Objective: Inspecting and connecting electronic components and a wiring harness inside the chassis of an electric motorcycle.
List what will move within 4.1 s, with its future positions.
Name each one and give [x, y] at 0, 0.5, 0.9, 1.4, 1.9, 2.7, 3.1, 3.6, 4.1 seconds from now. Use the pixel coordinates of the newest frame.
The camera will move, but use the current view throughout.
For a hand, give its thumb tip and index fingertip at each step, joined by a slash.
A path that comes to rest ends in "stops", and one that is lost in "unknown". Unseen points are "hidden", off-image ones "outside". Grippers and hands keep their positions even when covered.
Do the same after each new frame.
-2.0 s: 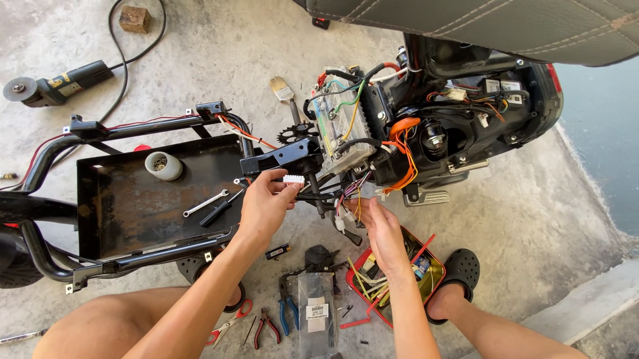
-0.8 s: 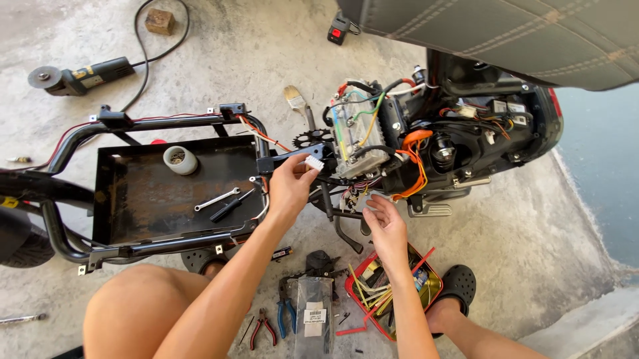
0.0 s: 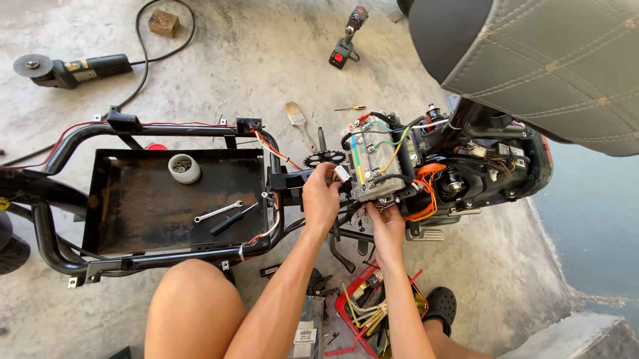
white multi-pin connector with colored wires: [341, 174] [344, 165] [345, 164] [344, 162] [348, 162] stops
left hand: [337, 183]/[331, 167] [340, 175]/[333, 159] [337, 170]/[338, 156] [335, 170]/[334, 157] [344, 170]/[341, 152] [343, 175]/[344, 151] stops

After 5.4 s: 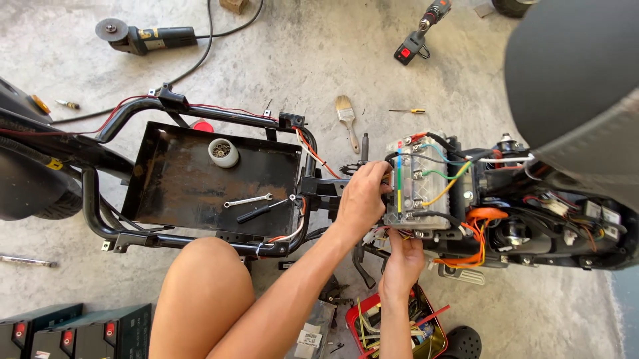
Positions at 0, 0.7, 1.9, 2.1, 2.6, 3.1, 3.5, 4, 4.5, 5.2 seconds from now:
right hand: [395, 231]/[401, 226] [392, 236]/[401, 226] [391, 230]/[398, 222] [388, 226]/[393, 224] [390, 230]/[393, 222] [387, 227]/[391, 221] [392, 232]/[394, 224] [387, 231]/[391, 224] [383, 257]/[396, 245] [368, 283]/[382, 269]

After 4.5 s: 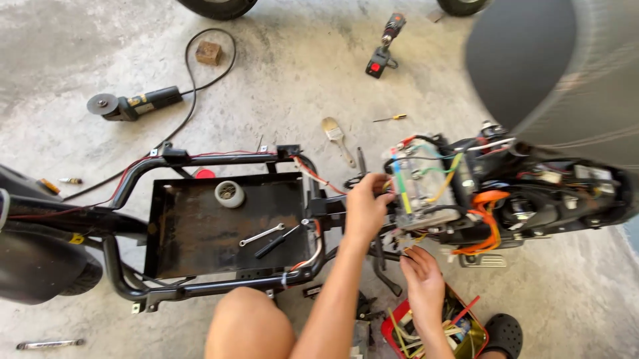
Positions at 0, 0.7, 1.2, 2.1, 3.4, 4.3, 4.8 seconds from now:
bundle of thin colored wires with plugs: [409, 239] [409, 239] [409, 239] [409, 239] [415, 231] [421, 233] [417, 240]
left hand: [392, 198]/[386, 178] [390, 189]/[386, 168] [389, 183]/[386, 166] [391, 189]/[390, 176] [384, 216]/[384, 211] [388, 201]/[390, 184] [388, 194]/[386, 178]
right hand: [403, 261]/[412, 247] [394, 289]/[404, 273] [399, 297]/[408, 281] [425, 286]/[430, 273] [431, 235]/[435, 221] [447, 238]/[434, 229] [443, 266]/[429, 259]

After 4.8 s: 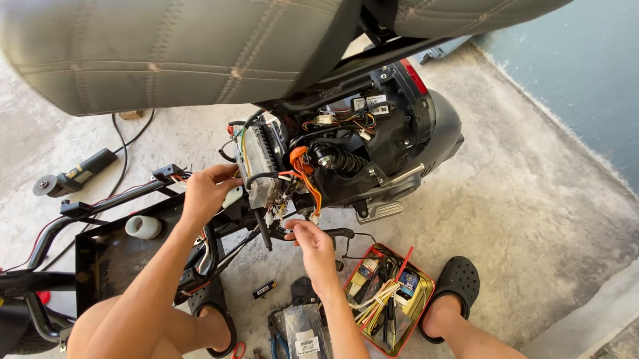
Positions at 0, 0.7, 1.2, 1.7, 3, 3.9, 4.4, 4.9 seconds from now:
white multi-pin connector with colored wires: hidden hidden hidden [243, 170] hidden [256, 174] stops
small grey cup of screws: [143, 227] [143, 227] [143, 227] [143, 227] [143, 227] [143, 227] [143, 227] [156, 228]
left hand: [239, 181]/[236, 168] [228, 181]/[226, 172] [238, 183]/[235, 166] [232, 185]/[227, 167] [248, 180]/[240, 169] [231, 182]/[230, 172] [151, 253]/[136, 229] [150, 233]/[149, 230]
right hand: [296, 229]/[286, 227] [306, 226]/[294, 225] [272, 250]/[262, 246] [274, 289]/[271, 283] [262, 320]/[259, 319] [317, 334]/[314, 333] unknown

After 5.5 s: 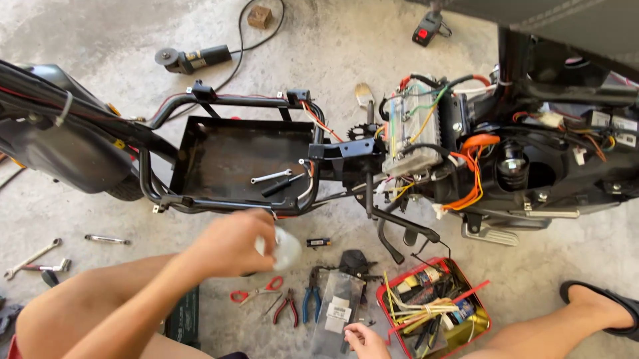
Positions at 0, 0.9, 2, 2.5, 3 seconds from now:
left hand: [270, 264]/[266, 254] [330, 283]/[323, 279] [303, 165]/[297, 161] [310, 170]/[302, 172] [317, 174]/[321, 169]
right hand: [347, 333]/[346, 330] [355, 340]/[354, 341] [353, 332]/[353, 336] stops

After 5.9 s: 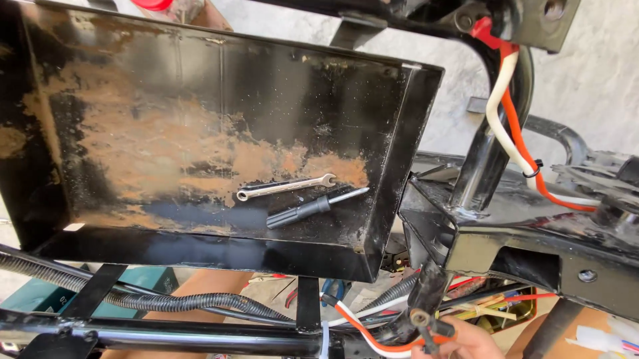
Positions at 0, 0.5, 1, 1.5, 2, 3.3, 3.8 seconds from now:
orange and white cable with ring terminals: [399, 347] outside outside outside outside [449, 313] [449, 313]
right hand: [432, 345]/[428, 329] [391, 298]/[404, 275] [335, 306]/[356, 294] [420, 300]/[418, 290] [425, 329]/[430, 323] [466, 320]/[474, 296] [450, 336]/[456, 304]

